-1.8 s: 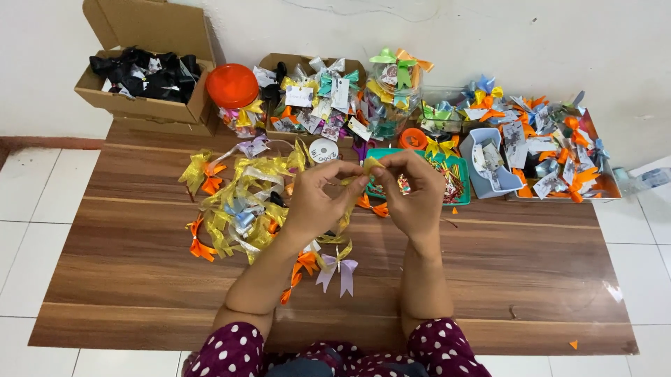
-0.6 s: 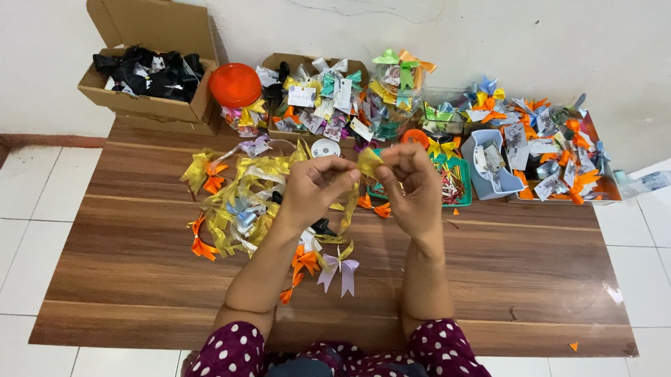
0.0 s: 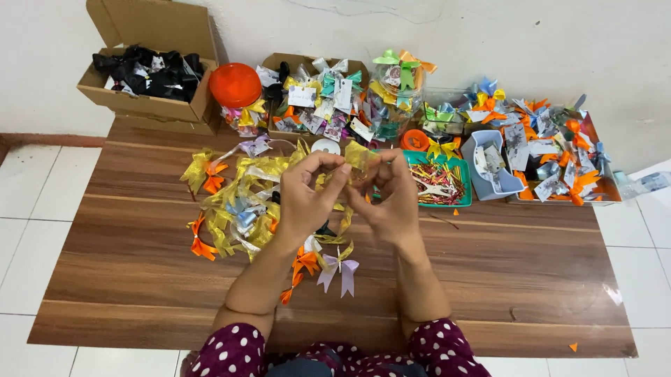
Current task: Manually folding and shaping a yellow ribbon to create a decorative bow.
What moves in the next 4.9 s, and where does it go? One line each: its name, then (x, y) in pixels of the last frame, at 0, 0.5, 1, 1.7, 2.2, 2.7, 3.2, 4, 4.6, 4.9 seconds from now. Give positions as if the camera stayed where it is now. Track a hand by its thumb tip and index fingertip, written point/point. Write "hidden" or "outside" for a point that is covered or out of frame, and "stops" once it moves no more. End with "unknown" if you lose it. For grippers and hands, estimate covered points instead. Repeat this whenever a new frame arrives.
yellow ribbon bow: (358, 158) (357, 157) (358, 161) (375, 168) (376, 167) (375, 166) (373, 171) (367, 172) (372, 161) (373, 162)
left hand: (351, 166)/(347, 165) (349, 165)/(345, 166) (349, 167)/(348, 171) (372, 183)/(370, 173) (376, 186)/(361, 146) (364, 177)/(350, 142) (372, 185)/(364, 156) (358, 185)/(359, 167) (366, 181)/(369, 173) (367, 180)/(362, 165)
right hand: (340, 187)/(369, 163) (360, 179)/(394, 149) (358, 183)/(384, 152) (388, 162)/(390, 159) (391, 162)/(396, 164) (389, 164)/(393, 166) (379, 170)/(377, 166) (374, 171)/(372, 173) (378, 164)/(374, 165) (377, 167)/(375, 167)

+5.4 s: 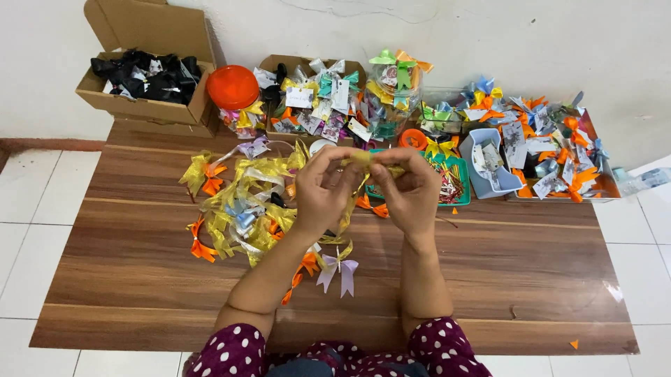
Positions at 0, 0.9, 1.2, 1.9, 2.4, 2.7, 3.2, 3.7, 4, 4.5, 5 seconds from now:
yellow ribbon bow: (367, 162) (371, 166) (363, 167) (366, 164) (374, 174) (374, 178) (378, 191) (384, 197) (374, 190) (370, 176) (366, 171)
left hand: (363, 161)/(363, 154) (372, 177)/(371, 167) (372, 176)/(368, 172) (365, 170)/(364, 169) (383, 185)/(385, 179) (380, 187)/(378, 183) (374, 191)/(371, 191) (378, 198)/(373, 194) (368, 185)/(364, 181) (367, 178)/(364, 176) (366, 177)/(365, 170)
right hand: (375, 163)/(375, 157) (381, 172)/(384, 167) (377, 177)/(379, 169) (375, 171)/(365, 181) (392, 167)/(385, 178) (387, 168)/(388, 178) (393, 172)/(391, 141) (380, 182)/(384, 183) (375, 182)/(370, 182) (372, 178)/(406, 143) (382, 168)/(388, 157)

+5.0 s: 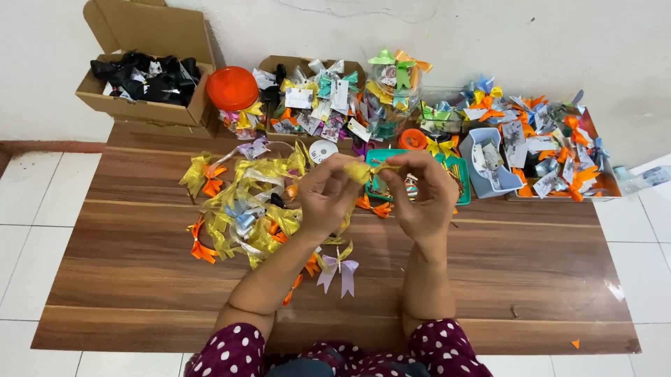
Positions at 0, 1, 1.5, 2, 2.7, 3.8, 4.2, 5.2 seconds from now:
yellow ribbon bow: (365, 172) (353, 163) (354, 169) (356, 170) (363, 168) (371, 163) stops
left hand: (365, 177)/(364, 171) (353, 161)/(351, 158) (354, 167)/(351, 161) (371, 176)/(362, 160) (372, 182)/(364, 161) (357, 162)/(353, 172) (360, 164)/(361, 171) (366, 173)/(362, 170)
right hand: (381, 169)/(387, 158) (344, 182)/(363, 173) (346, 185)/(357, 189) (379, 162)/(380, 156) (371, 162)/(370, 149) (356, 180)/(387, 130) (370, 174)/(402, 137) (362, 170)/(407, 122)

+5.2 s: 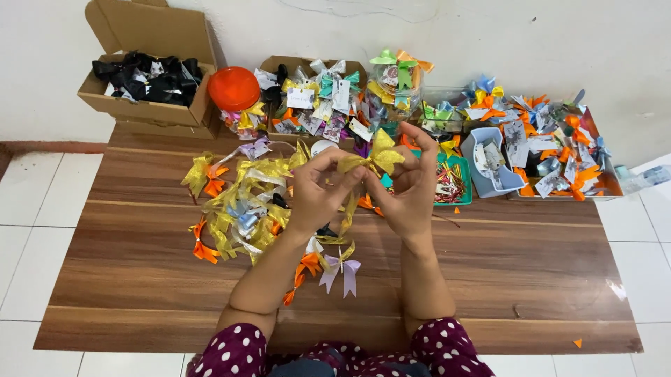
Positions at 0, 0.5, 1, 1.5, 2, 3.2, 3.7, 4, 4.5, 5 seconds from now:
yellow ribbon bow: (372, 158) (360, 160) (365, 160) (357, 157) (352, 152) (369, 162) (367, 157) (361, 155) (366, 155) (370, 166)
left hand: (365, 172)/(361, 169) (354, 158)/(349, 169) (363, 166)/(359, 172) (355, 158)/(350, 167) (350, 154)/(351, 159) (374, 172)/(372, 174) (368, 164)/(365, 166) (359, 158)/(358, 163) (369, 158)/(366, 156) (385, 183)/(376, 169)
right hand: (360, 169)/(405, 121) (364, 172)/(388, 130) (368, 167)/(385, 133) (358, 171)/(388, 121) (347, 165)/(381, 127) (383, 159)/(386, 139) (369, 168)/(391, 127) (359, 169)/(390, 122) (378, 155)/(381, 149) (385, 150)/(387, 153)

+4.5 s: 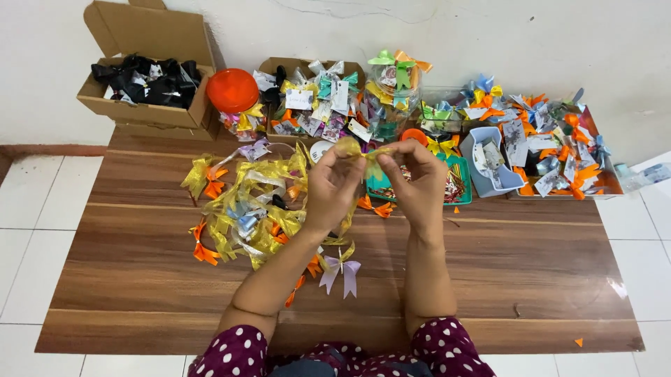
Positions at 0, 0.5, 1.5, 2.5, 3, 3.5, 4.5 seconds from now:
yellow ribbon bow: (365, 156) (369, 167) (371, 160) (365, 156) (375, 159) (378, 161) (354, 150)
left hand: (367, 159)/(365, 156) (384, 183)/(375, 169) (373, 178)/(369, 166) (369, 163)/(363, 167) (379, 164)/(373, 174) (384, 172)/(381, 177) (357, 153)/(354, 158)
right hand: (376, 156)/(379, 150) (384, 151)/(386, 153) (379, 157)/(396, 130) (367, 166)/(391, 127) (370, 164)/(391, 125) (372, 158)/(388, 125) (487, 166)/(491, 163)

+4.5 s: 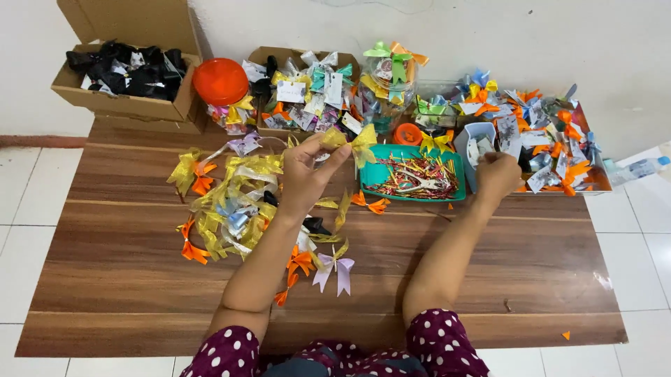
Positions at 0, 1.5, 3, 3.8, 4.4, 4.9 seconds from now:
yellow ribbon bow: (349, 143) (340, 163) (360, 204) (359, 180) (344, 151) (344, 148)
white paper tag: (483, 150) (384, 172) (378, 227) (376, 211) (354, 184) (355, 180)
left hand: (352, 147)/(348, 152) (341, 176)/(340, 165) (358, 192)/(363, 202) (365, 184)/(362, 181) (338, 160)/(332, 157) (335, 155)/(335, 156)
right hand: (481, 159)/(486, 155) (398, 170)/(407, 165) (373, 200)/(365, 188) (383, 182)/(375, 181) (359, 177)/(363, 163) (361, 174)/(363, 163)

